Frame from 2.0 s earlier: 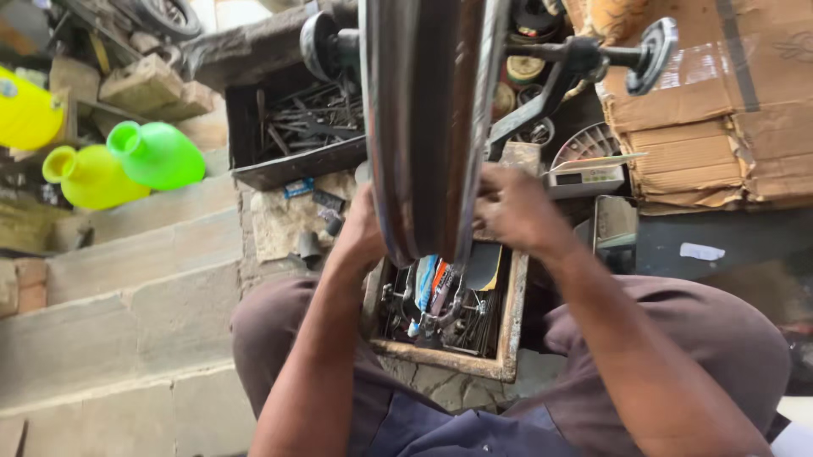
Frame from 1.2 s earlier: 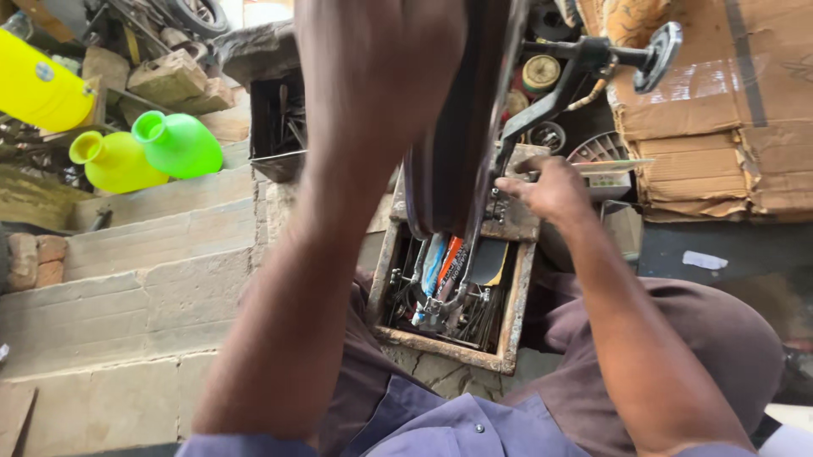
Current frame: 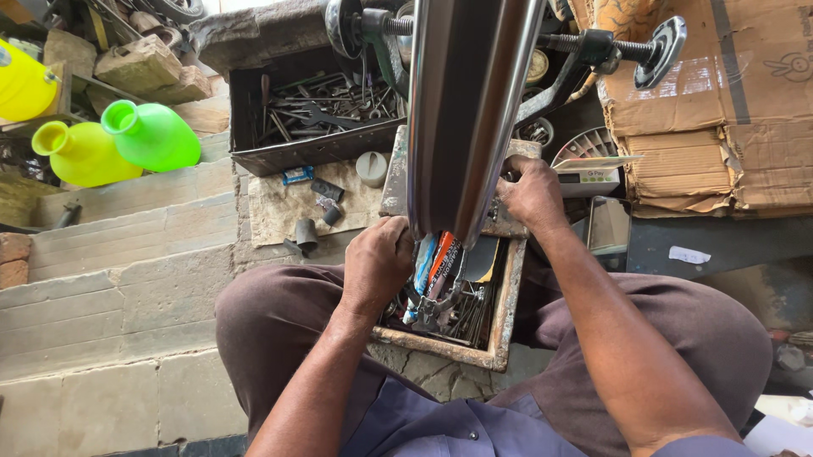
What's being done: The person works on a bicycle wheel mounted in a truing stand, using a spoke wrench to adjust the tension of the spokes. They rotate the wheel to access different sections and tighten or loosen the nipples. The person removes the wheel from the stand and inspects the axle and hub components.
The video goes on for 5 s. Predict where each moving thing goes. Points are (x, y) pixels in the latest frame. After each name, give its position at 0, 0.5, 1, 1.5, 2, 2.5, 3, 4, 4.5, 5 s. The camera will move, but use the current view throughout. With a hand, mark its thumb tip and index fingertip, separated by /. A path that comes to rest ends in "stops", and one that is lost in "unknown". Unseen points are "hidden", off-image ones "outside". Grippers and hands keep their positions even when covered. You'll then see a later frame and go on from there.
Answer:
chrome spoked wheel: (467, 102) (471, 104) (481, 90) (493, 92) (483, 85) stops
left hand: (410, 230)/(408, 232) (413, 232)/(416, 213) (441, 233)/(429, 199) (445, 231)/(431, 194) (433, 223)/(431, 201) (428, 226)/(426, 202) (429, 225)/(428, 199) (441, 228)/(429, 199) (443, 227)/(431, 199) (433, 224)/(430, 202)

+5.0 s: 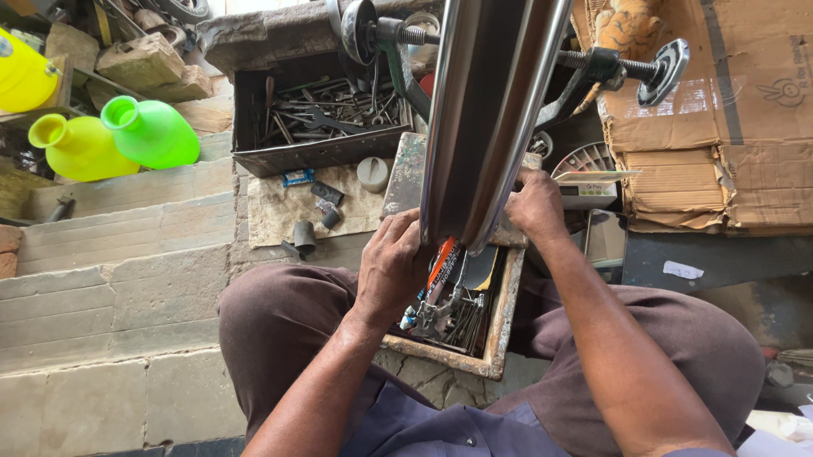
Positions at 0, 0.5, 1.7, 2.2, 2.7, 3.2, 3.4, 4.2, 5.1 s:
chrome spoked wheel: (490, 108) (490, 107) (490, 104) (503, 99) (449, 109) (432, 99) (447, 95) (496, 91) (395, 89)
left hand: (440, 240)/(437, 218) (432, 241)/(428, 216) (436, 240)/(428, 221) (424, 236)/(431, 207) (409, 240)/(422, 230) (405, 233)/(416, 224) (404, 231)/(417, 218) (416, 229)/(426, 220) (428, 209)/(428, 172)
right hand: (483, 188)/(500, 182) (484, 188)/(498, 184) (491, 190)/(500, 180) (501, 189)/(508, 186) (489, 192)/(493, 177) (458, 177)/(460, 155) (456, 190)/(461, 166) (451, 214)/(464, 202) (446, 209)/(449, 179)

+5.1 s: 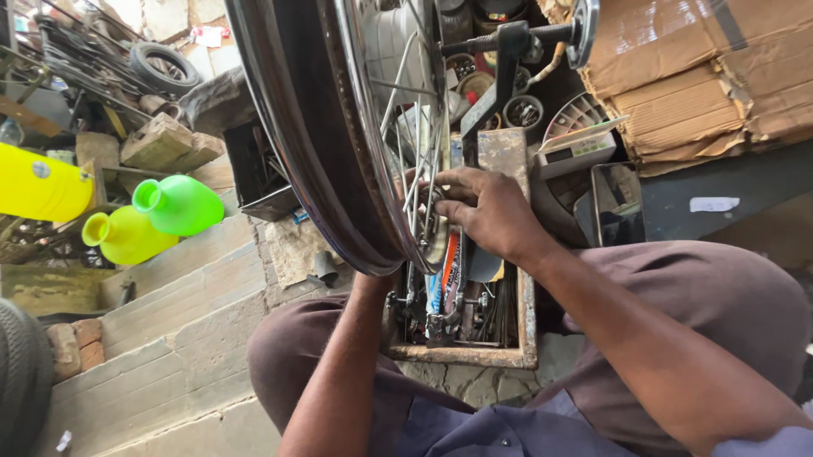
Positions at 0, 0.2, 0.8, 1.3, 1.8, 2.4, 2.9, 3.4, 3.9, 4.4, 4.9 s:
chrome spoked wheel: (356, 108) (351, 109) (353, 115) (348, 116) (351, 119) (366, 120) (366, 120) (366, 125) (366, 127) (387, 126) (438, 96)
small metal spoke wrench: (432, 194) (428, 204) (433, 192) (433, 200) (430, 204) (439, 182) (445, 193) (444, 193) (449, 184) (496, 180) hidden
left hand: (422, 214)/(415, 175) (423, 217)/(418, 174) (404, 213)/(404, 188) (413, 193)/(423, 179) (408, 215)/(403, 193) (428, 193)/(414, 173) (416, 209)/(408, 188) (419, 207)/(414, 186) (408, 215)/(406, 193) (271, 60)/(293, 97) (400, 263)/(401, 239)
right hand: (439, 209)/(435, 178) (433, 217)/(435, 181) (449, 204)/(429, 186) (441, 203)/(438, 176) (449, 207)/(432, 185) (446, 187)/(442, 174) (431, 196)/(434, 182) (449, 199)/(447, 183) (440, 190)/(438, 176) (493, 175)/(487, 160) (481, 171)/(496, 156)

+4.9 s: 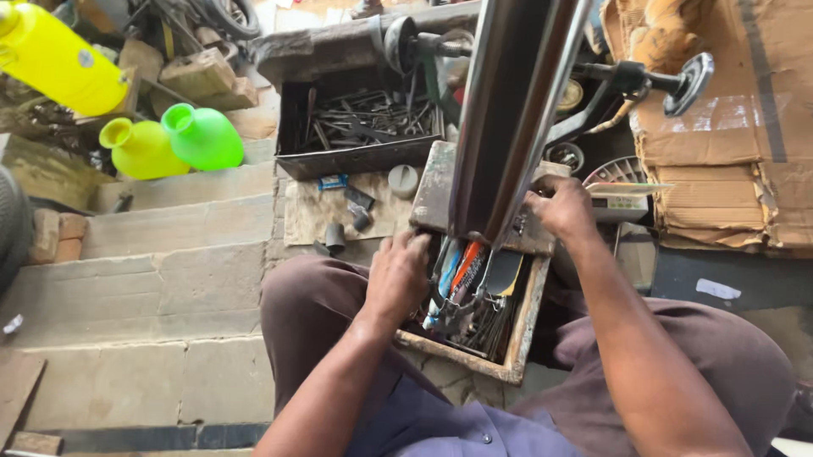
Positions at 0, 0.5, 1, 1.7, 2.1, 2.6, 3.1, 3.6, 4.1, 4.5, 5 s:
chrome spoked wheel: (514, 112) (509, 115) (508, 116) (514, 118) (515, 118) (514, 119) (513, 118) (503, 119) (491, 118) (488, 114) (434, 86)
left hand: (425, 250)/(433, 229) (443, 243)/(439, 233) (443, 239)/(441, 228) (459, 236)/(453, 208) (463, 237)/(464, 221) (465, 238)/(464, 222) (467, 240)/(465, 221) (464, 237)/(460, 222) (463, 217)/(449, 203) (448, 195)/(444, 187) (398, 241)/(399, 242)
right hand: (518, 195)/(535, 187) (520, 195)/(536, 185) (512, 196)/(530, 194) (512, 193)/(530, 192) (511, 193)/(533, 192) (512, 195)/(533, 193) (510, 193)/(532, 190) (510, 197)/(529, 191) (502, 199)/(522, 192) (498, 199)/(521, 194) (502, 209)/(508, 200)

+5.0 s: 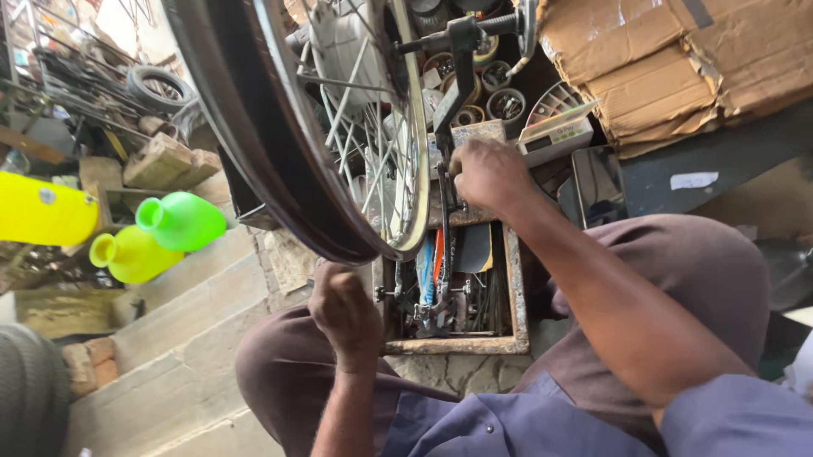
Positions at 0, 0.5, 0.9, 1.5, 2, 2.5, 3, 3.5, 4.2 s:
chrome spoked wheel: (318, 102) (294, 96) (292, 101) (289, 110) (280, 106) (294, 111) (274, 110) (285, 115) (282, 106)
left hand: (348, 262)/(355, 261) (371, 180)/(380, 171) (382, 186)/(391, 178) (396, 187)/(396, 192) (415, 208)/(378, 209) (364, 188)/(363, 178) (377, 209)/(376, 198) (348, 240)/(377, 226) (356, 229)/(360, 207)
right hand: (447, 185)/(451, 173) (400, 198)/(394, 181) (400, 192)/(398, 178) (406, 202)/(407, 189) (428, 221)/(424, 202) (425, 204)/(417, 189) (412, 206)/(412, 186) (401, 244)/(406, 236) (401, 223)/(410, 208)

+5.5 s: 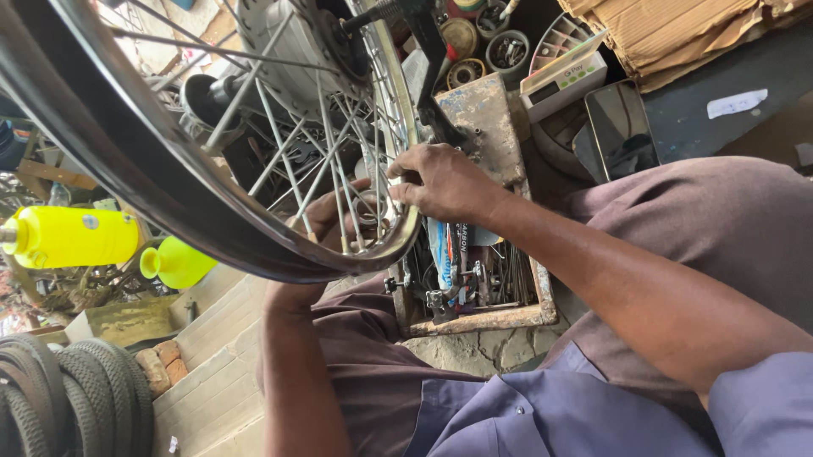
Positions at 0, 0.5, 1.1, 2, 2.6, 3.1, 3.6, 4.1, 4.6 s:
chrome spoked wheel: (235, 114) (239, 115) (241, 114) (278, 125) (391, 63) (390, 64) (391, 63) (385, 44) (385, 40)
left hand: (363, 217)/(365, 182) (337, 226)/(354, 204) (351, 246)/(351, 220) (227, 118)/(191, 91) (387, 229)/(382, 223) (391, 216)/(390, 208) (392, 215)/(387, 202) (406, 218)/(383, 196) (410, 214)/(388, 198)
right hand: (392, 193)/(393, 173) (385, 205)/(389, 189) (383, 216)/(390, 200) (456, 120)/(464, 101) (454, 126)/(465, 104) (463, 132)/(457, 110) (459, 136)/(460, 113) (467, 121)/(469, 106) (474, 118)/(475, 108)

